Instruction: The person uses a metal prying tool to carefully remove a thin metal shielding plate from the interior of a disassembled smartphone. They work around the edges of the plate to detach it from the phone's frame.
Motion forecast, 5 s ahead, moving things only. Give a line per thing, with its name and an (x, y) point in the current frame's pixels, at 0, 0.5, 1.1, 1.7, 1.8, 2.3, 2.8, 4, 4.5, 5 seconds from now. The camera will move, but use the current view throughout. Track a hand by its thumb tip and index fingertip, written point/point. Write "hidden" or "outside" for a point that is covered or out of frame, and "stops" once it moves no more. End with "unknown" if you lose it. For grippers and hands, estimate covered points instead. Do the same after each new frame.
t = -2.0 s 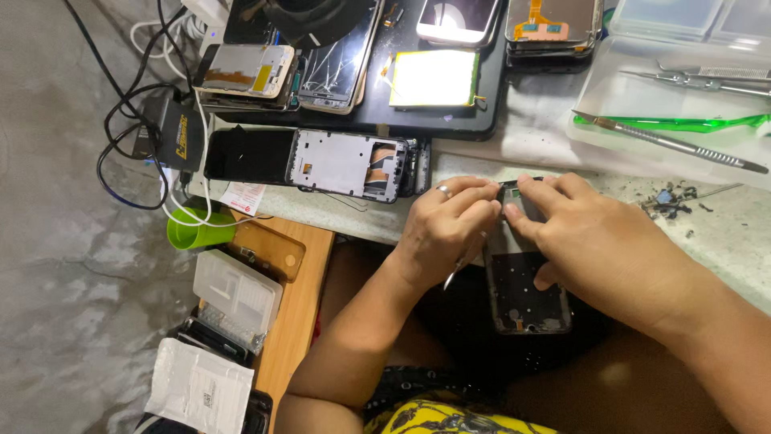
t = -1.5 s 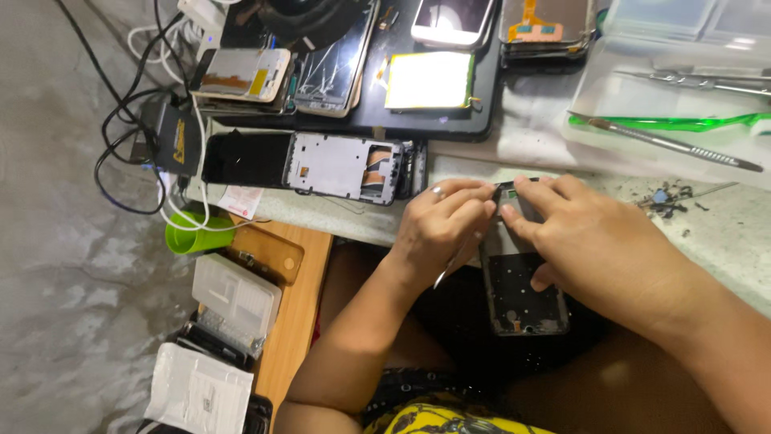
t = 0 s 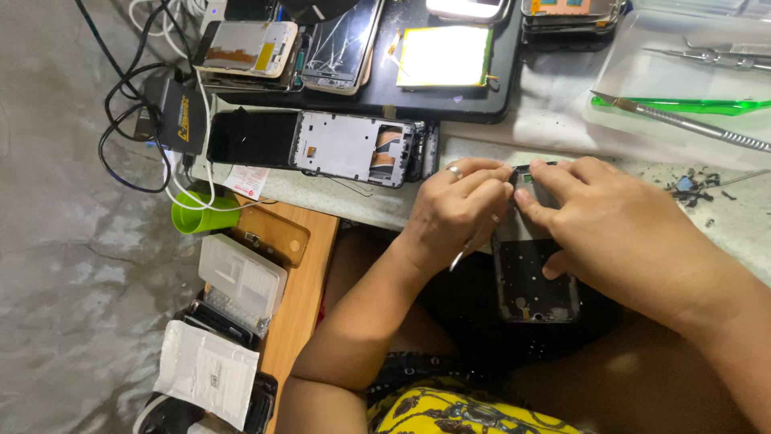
thin metal prying tool: (475, 234) (462, 255) (463, 257) (462, 250) (458, 251) (459, 244) (466, 239) (486, 231) (451, 237) (452, 228)
left hand: (497, 201)/(498, 193) (483, 210)/(485, 199) (483, 210)/(484, 199) (482, 208)/(486, 201) (479, 208)/(481, 204) (479, 209)/(488, 197) (485, 208)/(498, 196) (511, 203)/(520, 195) (481, 202)/(476, 199) (488, 186)/(480, 186)
right hand: (564, 271)/(524, 194) (560, 272)/(525, 198) (561, 275)/(524, 200) (563, 276)/(524, 201) (561, 277)/(523, 200) (563, 274)/(526, 199) (561, 271)/(523, 196) (561, 270)/(536, 207) (561, 271)/(528, 197) (562, 272)/(523, 195)

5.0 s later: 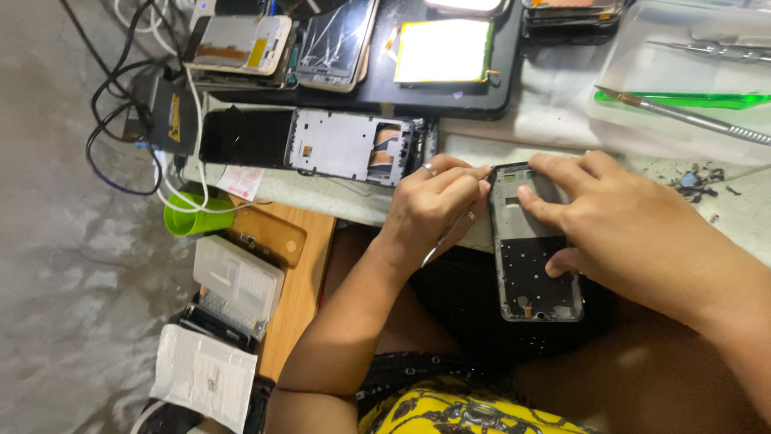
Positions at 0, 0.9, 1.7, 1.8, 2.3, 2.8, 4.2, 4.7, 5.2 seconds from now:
phone frame with grey and black inner plate: (537, 241) (536, 240) (536, 239) (536, 239) (538, 242) (539, 244) (540, 245) (538, 241) (521, 241)
thin metal prying tool: (453, 227) (469, 250) (470, 248) (470, 248) (472, 249) (471, 249) (474, 252) (475, 250) (457, 250)
left hand: (489, 183)/(481, 183) (497, 216)/(490, 216) (502, 211)/(490, 218) (502, 211)/(491, 216) (503, 216)/(496, 216) (504, 214)/(495, 215) (506, 212)/(500, 212) (504, 212)/(499, 213) (472, 216)/(472, 203)
right hand: (564, 269)/(524, 192) (528, 171)/(530, 160) (619, 182)/(626, 174) (614, 179)/(628, 174) (542, 165)/(539, 163) (535, 181)/(540, 181) (535, 179)/(540, 175) (605, 200)/(616, 172) (494, 288)/(497, 191)

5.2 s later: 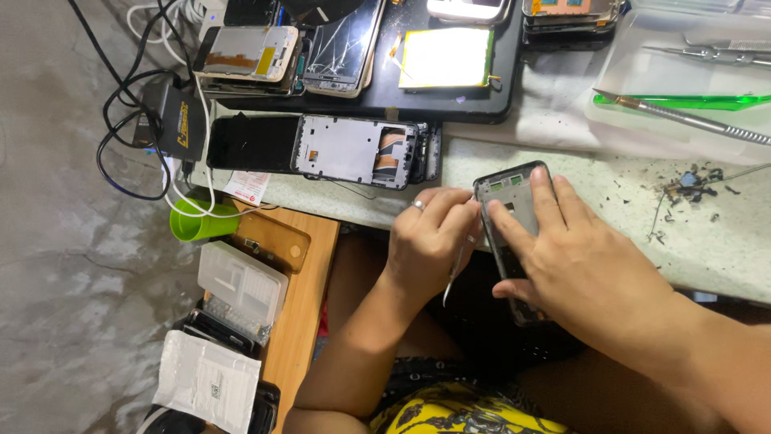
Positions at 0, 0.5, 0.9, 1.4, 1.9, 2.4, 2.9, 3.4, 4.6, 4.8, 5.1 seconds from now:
phone frame with grey and black inner plate: (524, 244) (536, 242) (535, 242) (536, 242) (537, 242) (537, 238) stops
thin metal prying tool: (460, 253) (463, 246) (475, 231) (468, 237) (458, 244) (447, 242) (444, 246) (428, 247) (456, 249) (439, 263) (441, 257)
left hand: (475, 219)/(475, 206) (486, 212)/(488, 197) (496, 208)/(500, 189) (489, 209)/(495, 191) (484, 214)/(482, 199) (471, 212)/(472, 200) (466, 215)/(468, 204) (468, 224)/(455, 222) (474, 220)/(478, 205) (467, 218)/(467, 208) (464, 219)/(467, 209)
right hand: (498, 291)/(499, 195) (514, 295)/(504, 205) (524, 297)/(500, 209) (521, 301)/(503, 208) (519, 302)/(499, 207) (522, 299)/(495, 205) (529, 286)/(493, 206) (533, 295)/(493, 208) (533, 297)/(495, 207) (538, 290)/(494, 211) (535, 297)/(492, 209)

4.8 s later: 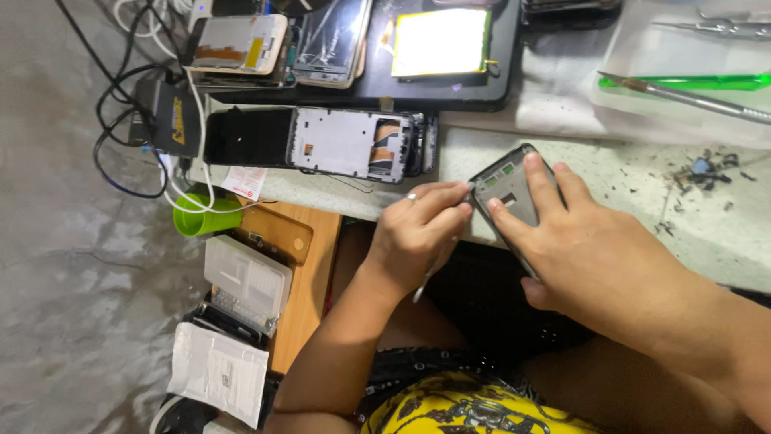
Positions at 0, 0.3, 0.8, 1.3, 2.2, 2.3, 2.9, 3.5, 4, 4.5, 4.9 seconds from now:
phone frame with grey and black inner plate: (540, 224) (539, 224) (541, 224) (541, 225) (537, 224) (536, 227) (552, 232) stops
thin metal prying tool: (440, 256) (442, 249) (449, 241) (450, 239) (437, 220) (450, 218) (464, 222) (468, 227) stops
left hand: (468, 209)/(468, 199) (465, 210)/(468, 199) (471, 209)/(478, 196) (479, 202)/(478, 191) (491, 189)/(476, 177) (504, 186)/(491, 175) (509, 189)/(497, 180) stops
right hand: (542, 279)/(496, 200) (539, 286)/(494, 199) (543, 273)/(502, 198) (540, 282)/(498, 197) (532, 279)/(493, 192) (523, 277)/(500, 188) (559, 164)/(590, 168) outside outside outside outside

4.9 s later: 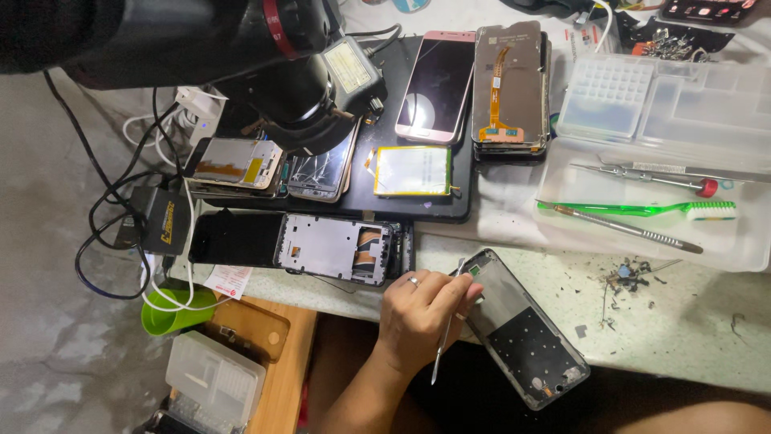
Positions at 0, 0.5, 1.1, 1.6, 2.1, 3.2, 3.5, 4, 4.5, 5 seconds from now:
thin metal prying tool: (447, 322) (448, 322) (447, 317) (447, 316) (435, 311) (439, 321) (429, 331) (425, 335) (431, 336) (445, 325)
left hand: (477, 286)/(468, 280) (479, 286)/(467, 280) (478, 282)/(468, 274) (476, 275)/(466, 272) (457, 283)/(458, 268) (454, 297)/(461, 280) (451, 295)/(446, 293) (448, 302)/(440, 301) (452, 295)/(442, 301) (465, 281)/(456, 288)
right hand: (669, 41)/(697, 40) (677, 49)/(706, 56) (534, 301)/(558, 243) (483, 346)/(505, 278) (485, 332)/(482, 264) (485, 337)/(479, 270) (484, 339)/(476, 271) (482, 340)/(472, 273) (486, 344)/(475, 277) (494, 345)/(480, 278)

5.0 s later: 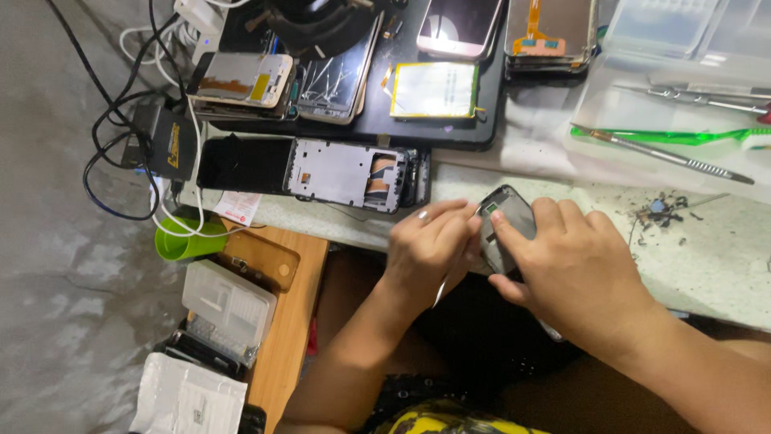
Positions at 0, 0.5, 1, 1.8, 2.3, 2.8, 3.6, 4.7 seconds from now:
thin metal prying tool: (455, 259) (430, 283) (441, 270) (447, 269) (427, 283) (451, 268) (463, 257) (457, 261)
left hand: (479, 217)/(470, 224) (457, 245)/(453, 243) (467, 233)/(457, 233) (467, 235)/(461, 229) (456, 247)/(450, 244) (476, 230)/(467, 234) (483, 228)/(475, 225) (480, 227)/(471, 227)

